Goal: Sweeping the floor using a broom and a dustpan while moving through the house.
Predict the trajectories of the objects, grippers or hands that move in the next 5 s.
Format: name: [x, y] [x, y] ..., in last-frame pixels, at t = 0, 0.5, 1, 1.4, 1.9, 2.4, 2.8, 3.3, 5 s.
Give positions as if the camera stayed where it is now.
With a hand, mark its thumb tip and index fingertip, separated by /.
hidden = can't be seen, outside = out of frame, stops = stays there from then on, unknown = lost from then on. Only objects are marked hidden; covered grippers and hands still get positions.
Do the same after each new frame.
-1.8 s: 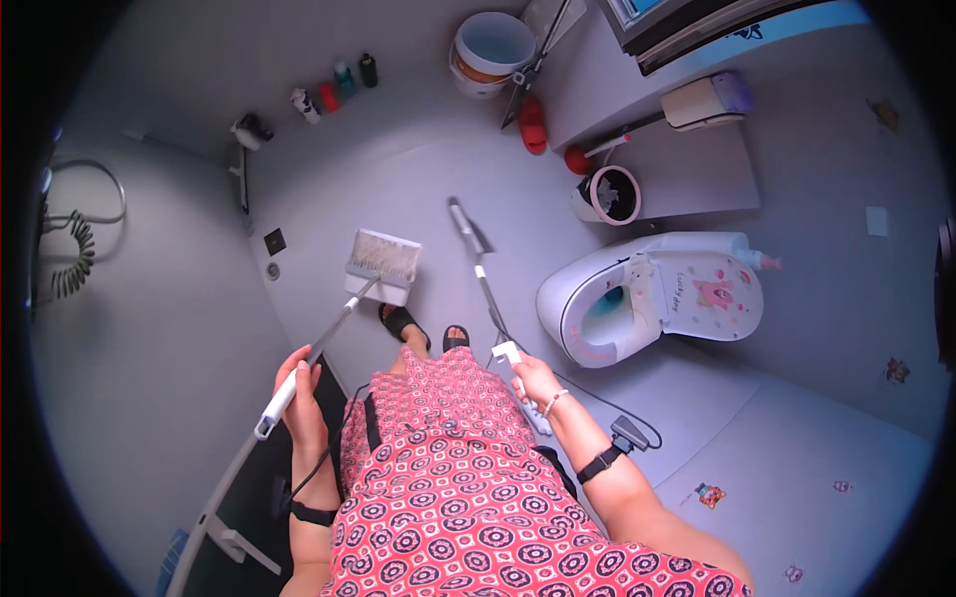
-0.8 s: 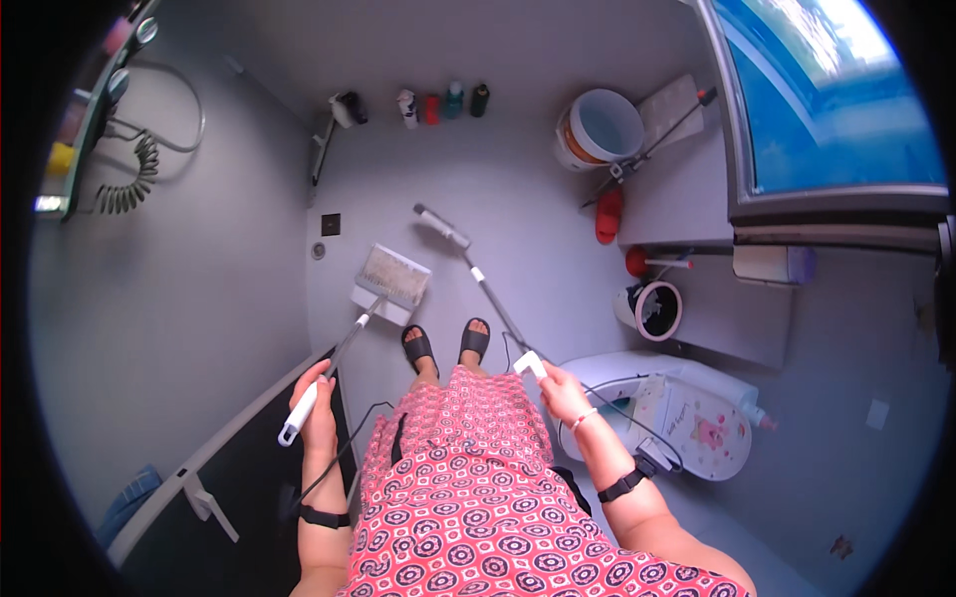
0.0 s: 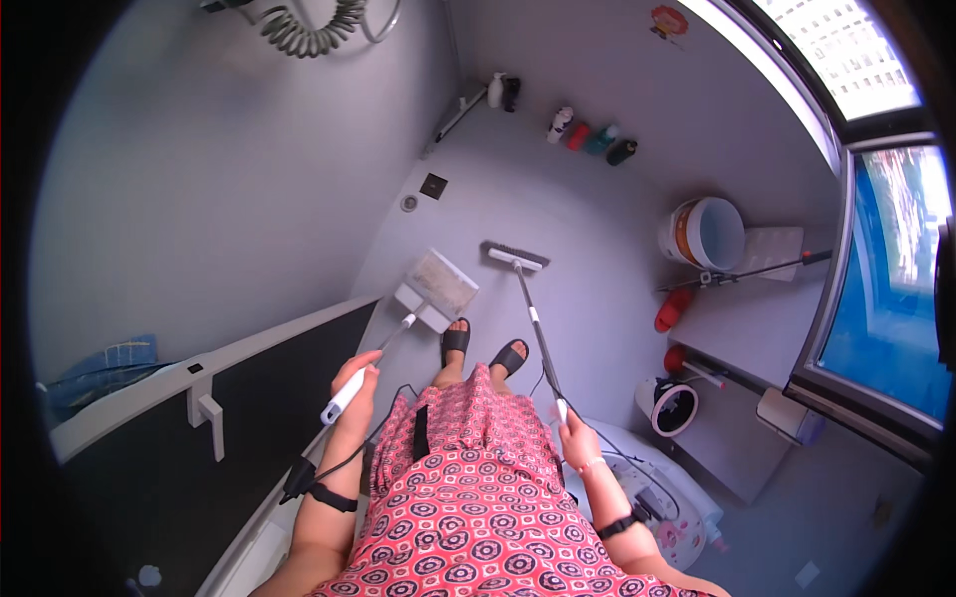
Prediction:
white and gray broom: [533, 313] [460, 165] [320, 221] [294, 237] [281, 237] [288, 246] [284, 258] [342, 332] [325, 381]
white long-handled dustpan: [435, 294] [344, 277] [253, 327] [228, 341] [223, 337] [218, 334] [213, 342] [227, 339] [207, 357]
left hand: [373, 367]/[377, 355] [310, 366]/[313, 353] [243, 393]/[244, 384] [226, 400]/[226, 391] [221, 393]/[221, 384] [218, 390]/[218, 381] [214, 396]/[213, 388] [226, 390]/[226, 382] [178, 413]/[182, 409]
right hand: [565, 424]/[567, 409] [487, 253]/[494, 243] [361, 297]/[367, 282] [337, 286]/[343, 275] [320, 299]/[327, 282] [325, 326]/[332, 307] [323, 344]/[329, 321] [377, 421]/[385, 405] [398, 410]/[401, 403]

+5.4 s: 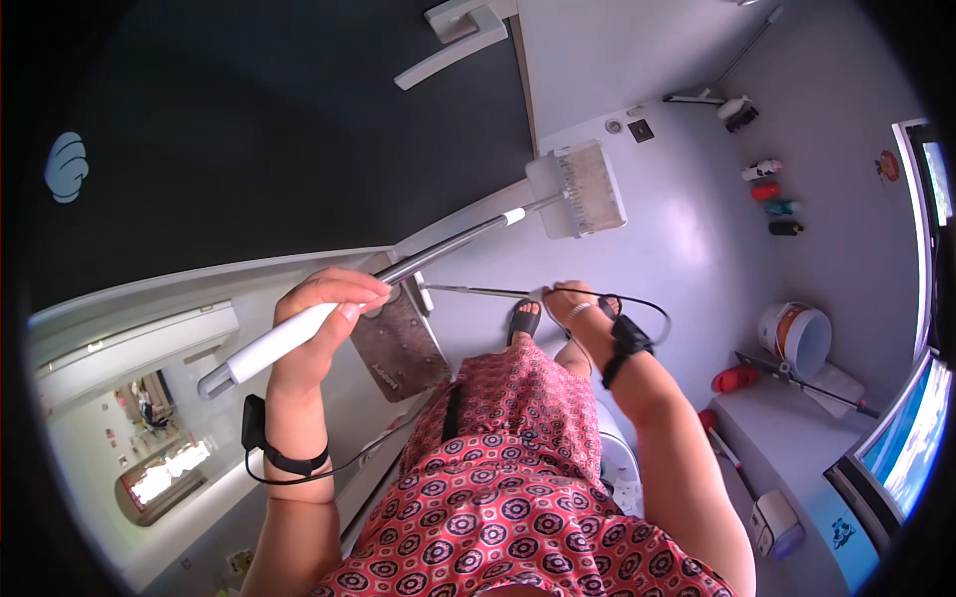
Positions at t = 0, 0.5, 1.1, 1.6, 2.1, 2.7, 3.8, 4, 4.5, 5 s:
white and gray broom: [471, 290] [619, 257] [701, 300] [716, 254] [650, 262] [671, 263] [639, 241] [591, 266] [659, 179] [533, 259]
white long-handled dustpan: [572, 193] [638, 193] [609, 209] [643, 237] [634, 204] [615, 208] [577, 212] [566, 219] [561, 218] [494, 230]
left hand: [355, 306]/[370, 300] [411, 307]/[423, 303] [509, 252]/[521, 250] [629, 252]/[633, 248] [650, 234]/[649, 231] [617, 228]/[618, 224] [564, 225]/[567, 221] [564, 242]/[568, 238] [526, 218]/[530, 216] [471, 206]/[474, 202]
right hand: [547, 298]/[554, 296] [713, 323]/[716, 319] [744, 424]/[747, 421] [711, 353]/[709, 348] [684, 378]/[674, 391] [667, 356]/[663, 365] [654, 336]/[653, 342] [625, 373]/[615, 383] [674, 270]/[679, 269] [588, 363]/[586, 357]

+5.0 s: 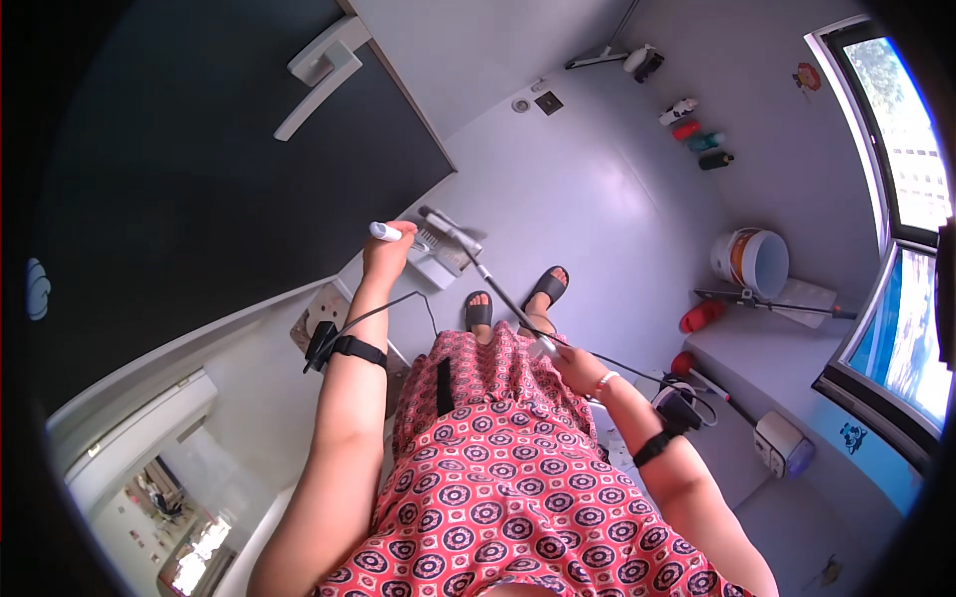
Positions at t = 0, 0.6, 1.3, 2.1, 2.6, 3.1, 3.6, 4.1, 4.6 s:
white and gray broom: [484, 272] [638, 229] [486, 247] [450, 267] [435, 279] [559, 259] [638, 281] [647, 369] [659, 409]
white long-handled dustpan: [439, 252] [452, 226] [433, 222] [377, 267] [368, 273] [402, 249] [614, 322] [662, 435] [644, 425]
left hand: [411, 234]/[413, 228] [435, 226]/[439, 223] [424, 242]/[427, 237] [333, 282]/[339, 280] [318, 299]/[325, 293] [315, 318]/[326, 313] [557, 378]/[563, 375] [616, 470]/[616, 465] [613, 440]/[614, 437]
right hand: [558, 362]/[556, 356] [654, 321]/[653, 325] [563, 345]/[562, 350] [503, 358]/[506, 347] [531, 382]/[527, 370] [618, 396]/[623, 365] [650, 380]/[651, 359] [645, 417]/[645, 415] [682, 437]/[681, 444]

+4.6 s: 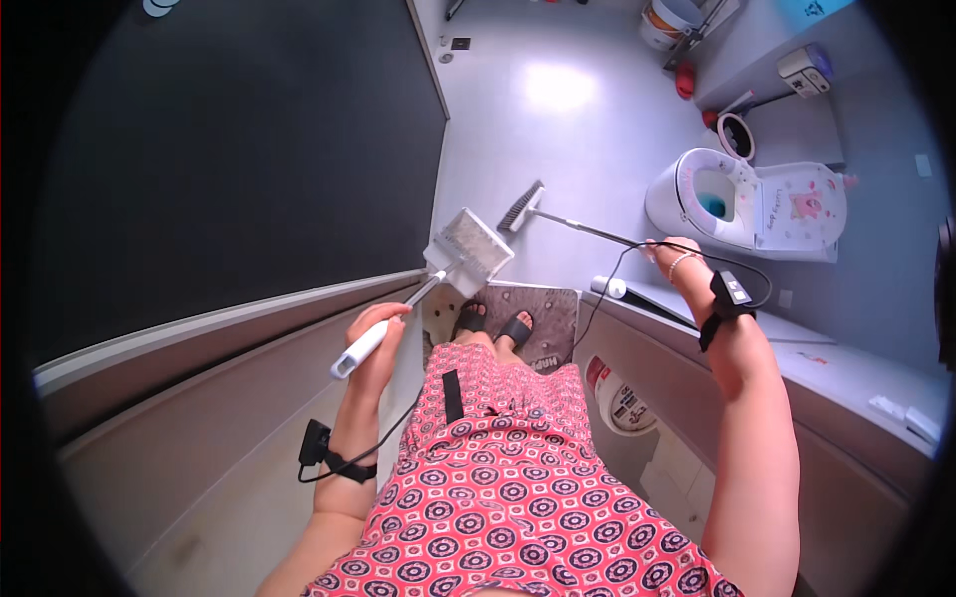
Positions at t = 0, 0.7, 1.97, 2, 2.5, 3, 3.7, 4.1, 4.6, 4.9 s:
white and gray broom: [574, 224] [650, 189] [609, 256] [609, 256] [665, 289] [594, 334] [630, 356] [601, 399] [655, 315] [618, 376]
white long-handled dustpan: [465, 255] [539, 200] [573, 219] [569, 218] [589, 233] [560, 318] [614, 364] [558, 345] [614, 357] [585, 349]
left hand: [399, 318]/[407, 312] [533, 190]/[535, 189] [563, 201]/[564, 198] [559, 200]/[561, 197] [557, 231]/[560, 226] [485, 360]/[487, 352] [564, 401]/[565, 395] [506, 381]/[508, 375] [557, 396]/[557, 388] [532, 387]/[531, 379]
right hand: [650, 241]/[667, 255] [668, 264]/[670, 267] [635, 384]/[633, 371] [633, 388]/[632, 374] [661, 396]/[666, 385] [611, 426]/[613, 413] [637, 427]/[639, 414] [624, 467]/[624, 455] [655, 383]/[654, 378] [624, 445]/[624, 435]

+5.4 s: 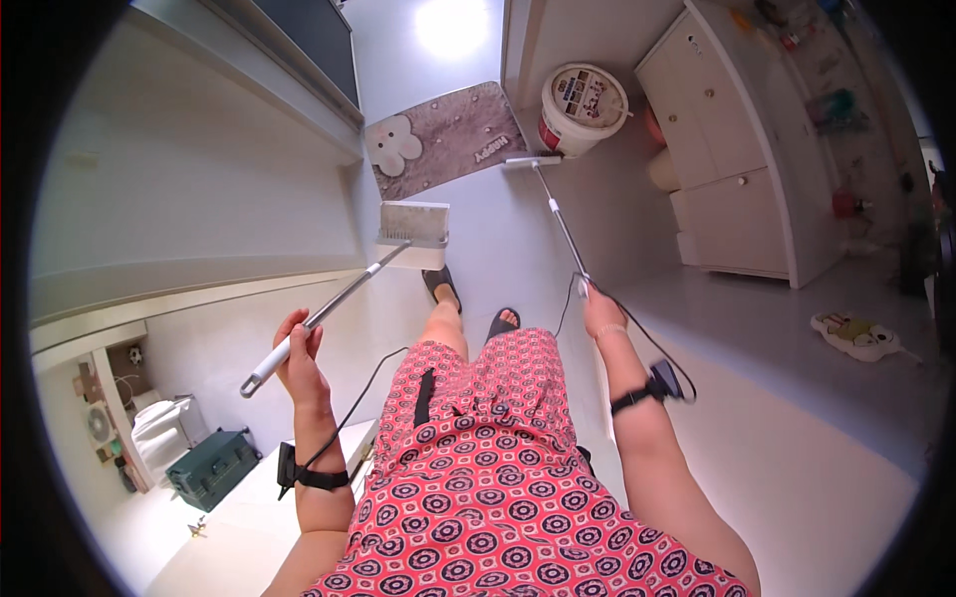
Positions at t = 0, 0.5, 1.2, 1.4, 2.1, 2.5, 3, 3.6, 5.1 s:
white and gray broom: [553, 206] [535, 284] [658, 234] [556, 257] [514, 172] [497, 266] [400, 217] [367, 195] [406, 331]
white long-handled dustpan: [411, 237] [394, 246] [394, 224] [367, 246] [366, 248] [341, 263] [295, 296] [319, 317] [320, 355]
left hand: [298, 327]/[298, 314] [300, 318]/[300, 309] [303, 325]/[308, 314] [301, 329]/[303, 320] [300, 331]/[303, 320] [285, 343]/[287, 332] [256, 370]/[257, 361] [299, 413]/[298, 404] [286, 457]/[281, 446]
right hand: [594, 302]/[592, 289] [591, 392]/[594, 376] [645, 287]/[647, 281] [570, 346]/[572, 344] [566, 276]/[568, 259] [557, 372]/[557, 351] [495, 318]/[490, 296] [418, 233]/[436, 244] [485, 351]/[480, 341]

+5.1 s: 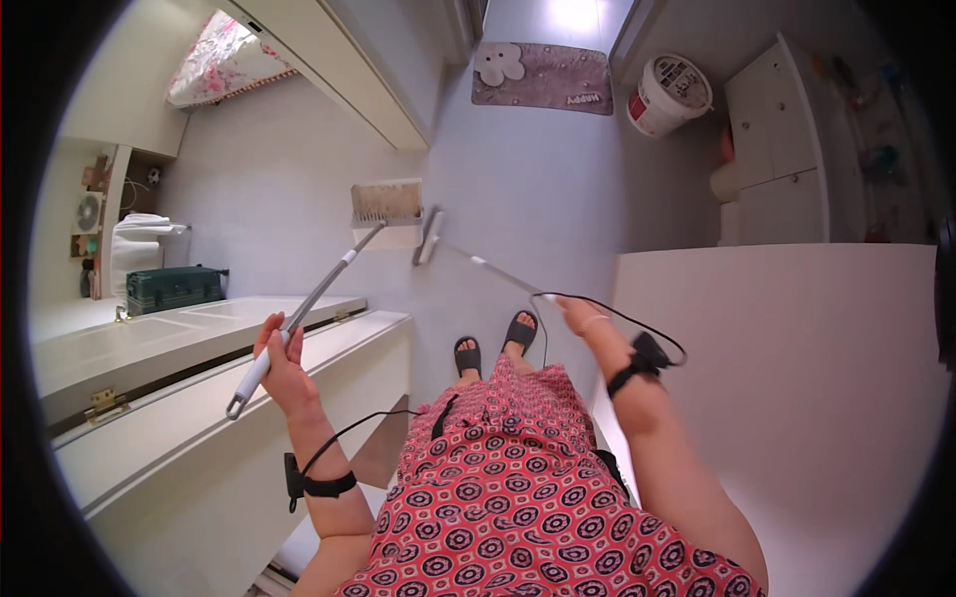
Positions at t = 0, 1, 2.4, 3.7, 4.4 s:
white and gray broom: [478, 260] [565, 258] [467, 315] [455, 320] [574, 149]
white long-handled dustpan: [385, 215] [439, 320] [415, 330] [403, 326] [434, 297]
left hand: [276, 332]/[276, 319] [432, 345]/[435, 339] [408, 349]/[411, 340] [398, 337]/[402, 329] [411, 335]/[415, 327]
right hand: [563, 308]/[559, 297] [579, 339]/[583, 329] [541, 414]/[542, 393] [534, 405]/[531, 388] [594, 218]/[597, 217]

